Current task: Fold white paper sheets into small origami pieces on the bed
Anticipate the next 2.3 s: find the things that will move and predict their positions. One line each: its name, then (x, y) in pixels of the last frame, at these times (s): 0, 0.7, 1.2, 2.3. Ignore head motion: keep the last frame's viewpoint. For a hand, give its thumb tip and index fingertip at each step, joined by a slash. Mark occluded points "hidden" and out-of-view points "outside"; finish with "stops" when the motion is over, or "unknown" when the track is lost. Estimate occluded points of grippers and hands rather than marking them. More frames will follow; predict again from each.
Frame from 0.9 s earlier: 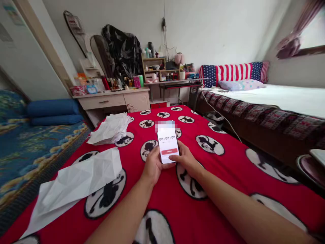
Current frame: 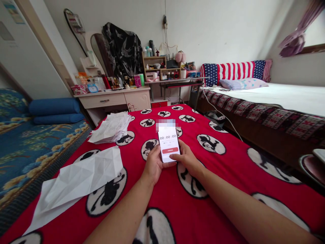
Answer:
smartphone with timer screen: (169, 142) (168, 142) (168, 142) (172, 136)
left hand: (162, 146)/(166, 142) (163, 146)/(167, 142) (162, 145)/(167, 142) (166, 145)/(173, 141)
right hand: (171, 157)/(170, 142) (171, 157)/(170, 142) (171, 157)/(170, 142) (165, 157)/(177, 132)

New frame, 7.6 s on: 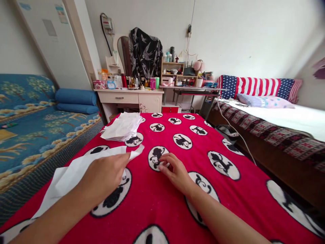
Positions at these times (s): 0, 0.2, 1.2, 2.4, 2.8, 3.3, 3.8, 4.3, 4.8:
white origami paper sheet: (99, 158) (146, 138) (164, 154) (167, 138) (167, 152) (167, 161) (166, 165) (166, 165) (169, 160)
left hand: (126, 161)/(131, 160) (142, 129)/(143, 135) (157, 147)/(152, 136) (156, 145)/(158, 145) (161, 145)/(161, 144) (159, 153)/(157, 150) (160, 158)/(163, 157) (162, 161)/(164, 157) (161, 160)/(164, 154)
right hand: (161, 167)/(159, 163) (175, 154)/(164, 151) (176, 149)/(180, 142) (182, 145)/(181, 144) (183, 144)/(182, 140) (179, 153)/(176, 149) (172, 161)/(167, 154) (171, 159)/(168, 154) (177, 153)/(177, 148)

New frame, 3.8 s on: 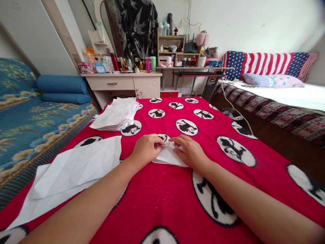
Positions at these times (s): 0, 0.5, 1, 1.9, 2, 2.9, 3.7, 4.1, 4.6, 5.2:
white origami paper sheet: (169, 155) (169, 155) (172, 149) (169, 154) (169, 154) (168, 152) (171, 141) (171, 151) (170, 151) (170, 156)
left hand: (161, 146)/(165, 145) (164, 150)/(167, 145) (163, 148)/(166, 142) (166, 150)/(171, 149) (166, 153)/(172, 149) (163, 151)/(166, 148) (158, 137)/(163, 140) (155, 152)/(163, 153) (161, 150)/(164, 137) (157, 149)/(162, 151)
right hand: (176, 149)/(170, 142) (175, 148)/(171, 142) (181, 140)/(181, 135) (175, 166)/(169, 152) (176, 167)/(169, 153) (177, 149)/(176, 148) (186, 138)/(181, 142) (183, 154)/(179, 155) (175, 149)/(174, 136) (181, 149)/(174, 151)

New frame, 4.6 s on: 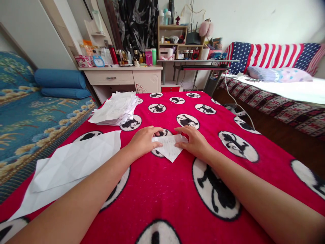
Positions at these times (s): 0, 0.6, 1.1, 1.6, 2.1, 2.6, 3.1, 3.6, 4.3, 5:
white origami paper sheet: (170, 146) (170, 151) (170, 151) (170, 150) (167, 146) (177, 138) (175, 144) (174, 145) (174, 143) (174, 134)
left hand: (161, 145)/(165, 132) (157, 144)/(162, 146) (163, 146)/(157, 147) (158, 151)/(154, 145) (162, 127)/(160, 129) (179, 140)/(176, 140) (179, 138)/(175, 143) (175, 143)/(174, 141) (166, 140)/(169, 136) (163, 137)/(166, 128)
right hand: (175, 144)/(174, 131) (181, 144)/(175, 146) (177, 144)/(181, 145) (180, 147)/(181, 144) (170, 149)/(178, 153) (177, 139)/(186, 147) (171, 148)/(180, 150) (176, 146)/(183, 151) (177, 139)/(182, 143) (182, 139)/(185, 140)

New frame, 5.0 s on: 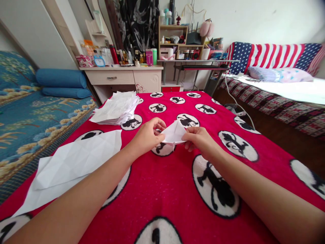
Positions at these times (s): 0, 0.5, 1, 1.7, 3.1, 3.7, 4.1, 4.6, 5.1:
white origami paper sheet: (174, 134) (177, 142) (170, 145) (171, 145) (169, 147) (168, 146) (166, 147) (168, 146) (167, 142)
left hand: (164, 136)/(167, 128) (170, 139)/(173, 142) (170, 146)/(170, 145) (173, 147)/(169, 135) (171, 141)/(169, 135) (170, 139)/(166, 137) (159, 143)/(165, 146) (166, 141)/(166, 140) (166, 141)/(165, 137)
right hand: (182, 138)/(185, 139) (182, 141)/(181, 144) (174, 135)/(174, 138) (173, 137)/(176, 143) (171, 137)/(172, 141) (170, 136)/(171, 139) (174, 145)/(169, 146) (173, 144)/(172, 141) (174, 139)/(175, 138)

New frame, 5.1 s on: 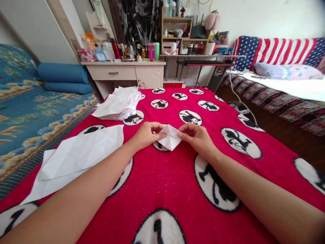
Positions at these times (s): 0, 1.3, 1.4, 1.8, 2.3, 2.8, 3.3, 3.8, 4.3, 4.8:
white origami paper sheet: (170, 137) (170, 142) (171, 142) (172, 140) (180, 126) (174, 135) (174, 137) (173, 138) (174, 141) (173, 142)
left hand: (168, 136)/(167, 133) (166, 144)/(167, 145) (166, 145)/(166, 141) (167, 145)/(165, 143) (184, 133)/(181, 140) (172, 135)/(172, 139) (173, 132)/(168, 139) (174, 130)/(169, 127) (174, 132)/(171, 129) (176, 132)/(173, 131)
right hand: (177, 134)/(178, 133) (174, 147)/(173, 148) (174, 145)/(174, 137) (175, 141)/(177, 129) (179, 143)/(174, 129) (178, 129)/(179, 125) (175, 133)/(176, 126) (176, 130)/(176, 128) (178, 126)/(179, 127) (174, 133)/(174, 131)

